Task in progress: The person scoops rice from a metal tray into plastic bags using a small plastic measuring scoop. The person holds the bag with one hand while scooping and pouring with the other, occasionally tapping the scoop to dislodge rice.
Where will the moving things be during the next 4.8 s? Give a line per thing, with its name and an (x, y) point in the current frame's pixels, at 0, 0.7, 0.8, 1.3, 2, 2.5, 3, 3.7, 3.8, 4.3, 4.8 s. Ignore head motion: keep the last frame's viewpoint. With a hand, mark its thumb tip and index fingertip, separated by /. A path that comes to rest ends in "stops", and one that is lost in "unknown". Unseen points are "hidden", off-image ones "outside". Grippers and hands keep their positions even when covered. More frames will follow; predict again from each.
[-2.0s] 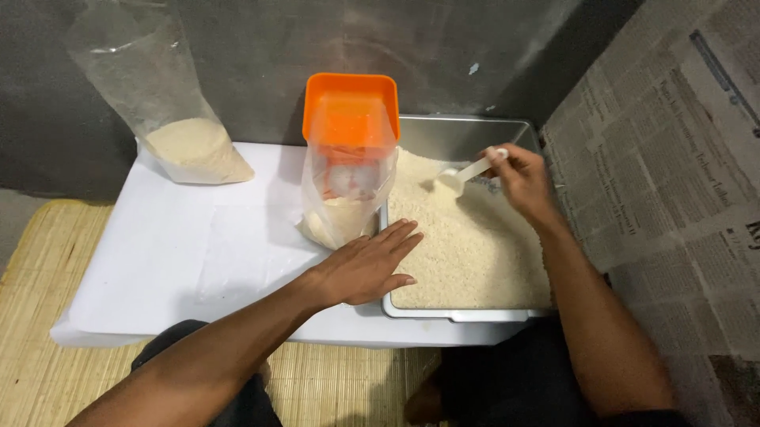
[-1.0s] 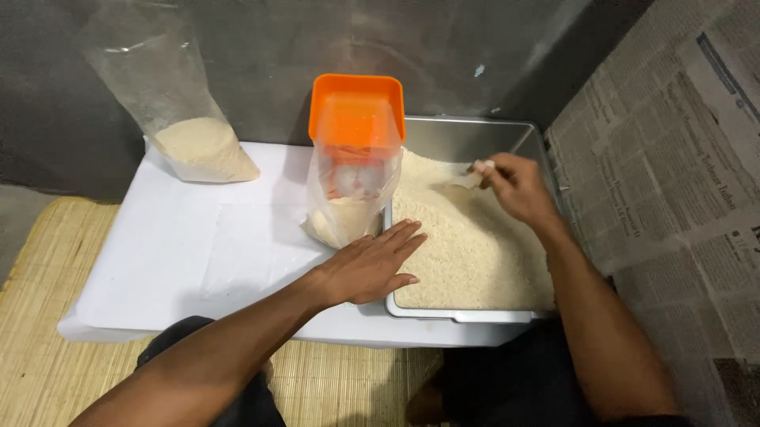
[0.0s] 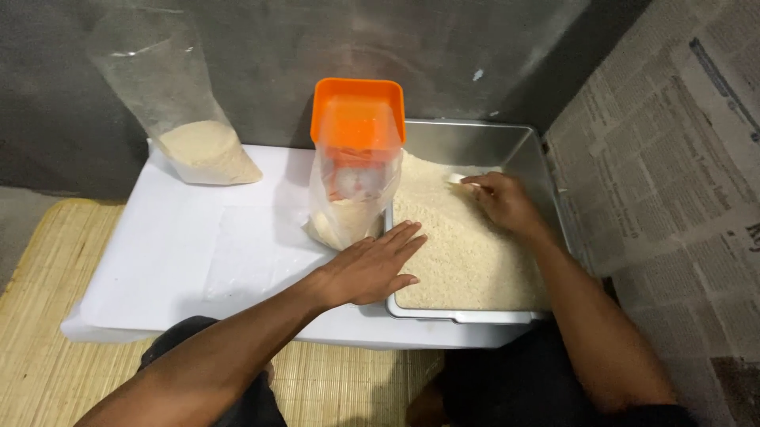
white plastic measuring scoop: (463, 180) (446, 184) (444, 181) (483, 182) (468, 180) (479, 145) (406, 148) (450, 172) (460, 168) (463, 178) (482, 185)
left hand: (412, 278)/(419, 241) (414, 281)/(423, 244) (413, 281)/(422, 243) (414, 288)/(430, 245) (376, 209)/(384, 194) (369, 220)/(358, 191) (370, 204)/(370, 198) (415, 292)/(428, 263) (410, 278)/(419, 250) (407, 272)/(421, 245) (404, 273)/(420, 245)
right hand: (473, 189)/(465, 186) (465, 192)/(456, 185) (468, 179)/(458, 175) (523, 153)/(506, 162) (516, 158)/(496, 164) (539, 132)/(515, 133) (467, 178)/(454, 160) (476, 172)/(469, 176) (492, 161)/(482, 161) (481, 174)/(475, 174) (515, 162)/(503, 167)

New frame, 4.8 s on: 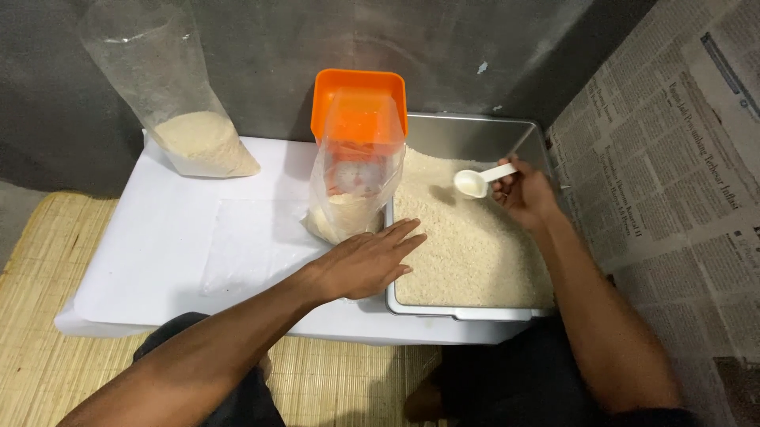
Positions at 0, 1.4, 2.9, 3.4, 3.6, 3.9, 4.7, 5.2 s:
white plastic measuring scoop: (482, 179) (447, 111) (467, 178) (487, 180) (476, 183) (488, 155) (451, 101) (469, 168)
left hand: (404, 266)/(420, 238) (378, 197)/(372, 192) (408, 277)/(416, 236) (407, 281)/(429, 239) (424, 285)/(452, 269) (417, 251)/(426, 227) (379, 200)/(374, 190) (415, 299)/(429, 263)
right hand: (516, 156)/(504, 162) (503, 161)/(489, 137) (510, 145)/(493, 155) (526, 150)/(507, 159) (516, 152)/(498, 164) (540, 137)/(518, 144) (508, 150)/(491, 129) (478, 180)/(473, 173)

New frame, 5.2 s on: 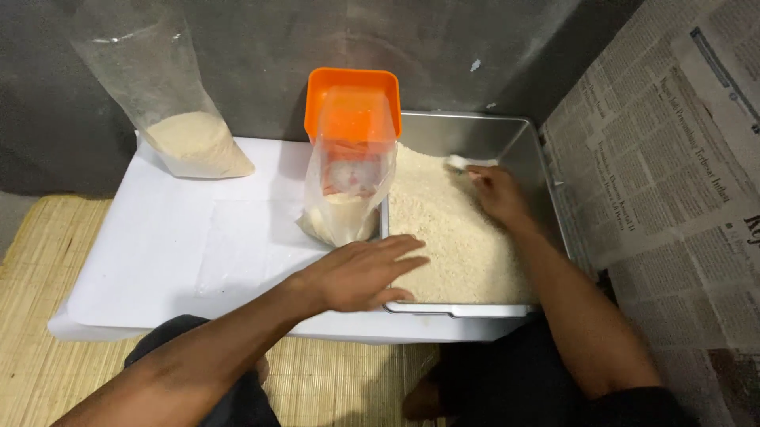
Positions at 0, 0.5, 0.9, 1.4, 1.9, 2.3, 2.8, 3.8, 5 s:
white plastic measuring scoop: (463, 165) (468, 163) (415, 168) (470, 167) (444, 173) (477, 174) (472, 132) (469, 157) (460, 166)
left hand: (410, 297)/(423, 261) (405, 278)/(419, 238) (406, 277)/(416, 239) (405, 276)/(415, 240) (403, 274)/(413, 239) (403, 284)/(421, 244) (417, 273)/(431, 258) (410, 272)/(416, 270) (401, 284)/(409, 246)
right hand: (473, 177)/(467, 170) (486, 166)/(477, 164) (427, 174)/(418, 168) (478, 169)/(477, 175) (478, 148)/(463, 153) (510, 144)/(497, 155) (531, 115)/(507, 120) (487, 159)/(480, 156) (504, 144)/(488, 151)

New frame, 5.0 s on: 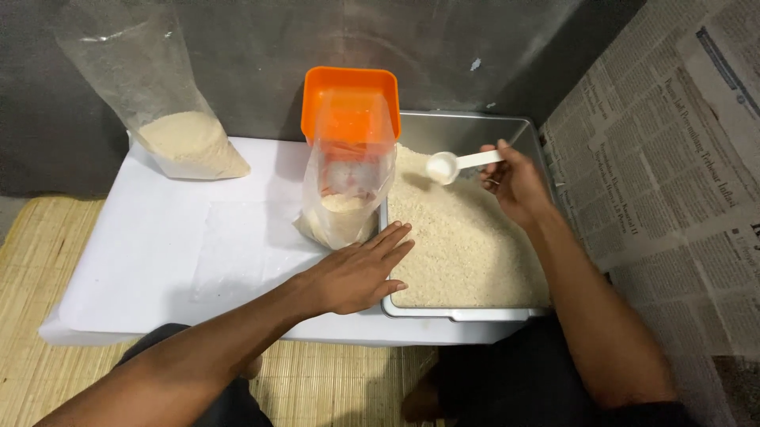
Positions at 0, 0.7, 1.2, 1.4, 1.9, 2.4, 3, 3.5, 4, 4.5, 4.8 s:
white plastic measuring scoop: (457, 164) (478, 155) (413, 124) (401, 129) (464, 159) (427, 170) (430, 168) (467, 173) (467, 171) (459, 106) (395, 138)
left hand: (399, 284)/(407, 245) (417, 283)/(432, 274) (352, 205)/(339, 193) (355, 201)/(340, 198) (403, 320)/(423, 280) (400, 281)/(402, 239) (399, 279)/(402, 240) (398, 280)/(403, 242) (411, 300)/(431, 283) (356, 203)/(343, 186) (361, 205)/(355, 199)
right hand: (502, 142)/(485, 149) (525, 127)/(506, 137) (486, 151)/(462, 131) (458, 170)/(446, 151) (482, 160)/(474, 157) (457, 160)/(446, 159) (456, 168)/(446, 164) (505, 143)/(488, 153) (507, 141)/(490, 152) (540, 114)/(503, 100) (461, 170)/(445, 147)

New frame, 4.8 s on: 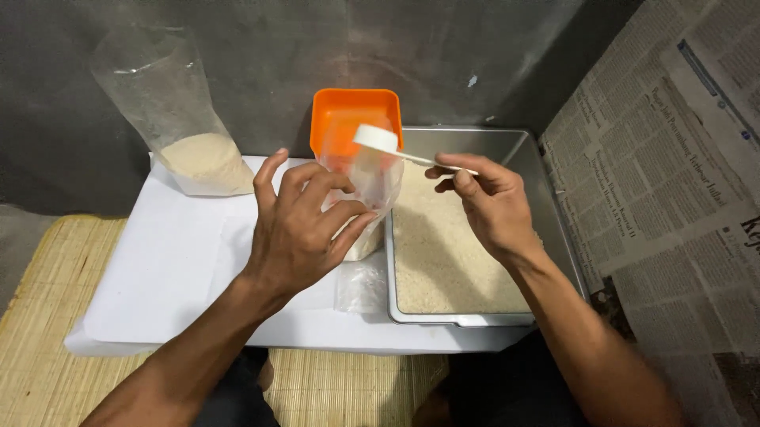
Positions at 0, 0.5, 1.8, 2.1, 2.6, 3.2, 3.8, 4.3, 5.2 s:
white plastic measuring scoop: (398, 149) (488, 151) (482, 179) (478, 178) (481, 179) (475, 179) (470, 181) (472, 123) (475, 137)
left hand: (368, 212)/(362, 207) (393, 264)/(394, 252) (415, 282)/(427, 246) (413, 278)/(421, 246) (416, 282)/(423, 253) (417, 281)/(424, 252) (437, 312)/(451, 297) (355, 193)/(349, 170) (383, 237)/(358, 147)
right hand: (460, 178)/(445, 157) (509, 159)/(503, 151) (502, 159)/(490, 168) (491, 180)/(486, 186) (491, 182)/(486, 178) (490, 188)/(481, 181) (506, 157)/(492, 166) (544, 119)/(515, 115) (507, 141)/(498, 136)

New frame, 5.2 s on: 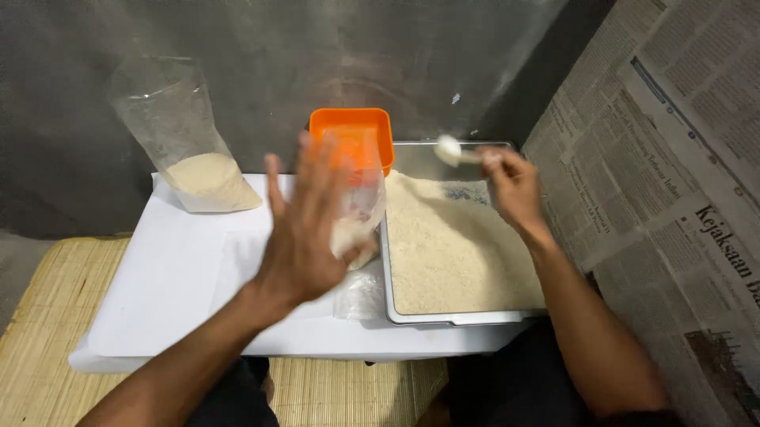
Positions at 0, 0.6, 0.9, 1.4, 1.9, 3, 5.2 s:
white plastic measuring scoop: (460, 154) (452, 186) (446, 194) (458, 198) (462, 198) (426, 131) (438, 143)
left hand: (377, 245)/(352, 165) (416, 316)/(426, 271) (416, 313)/(417, 267) (415, 310)/(414, 268) (422, 322)/(436, 284) (371, 223)/(357, 217) (481, 408)/(489, 425)
right hand: (488, 157)/(480, 153) (473, 181)/(466, 182) (459, 203)/(450, 195) (493, 168)/(479, 179) (495, 168)/(482, 178) (477, 163)/(463, 144) (507, 144)/(480, 139)

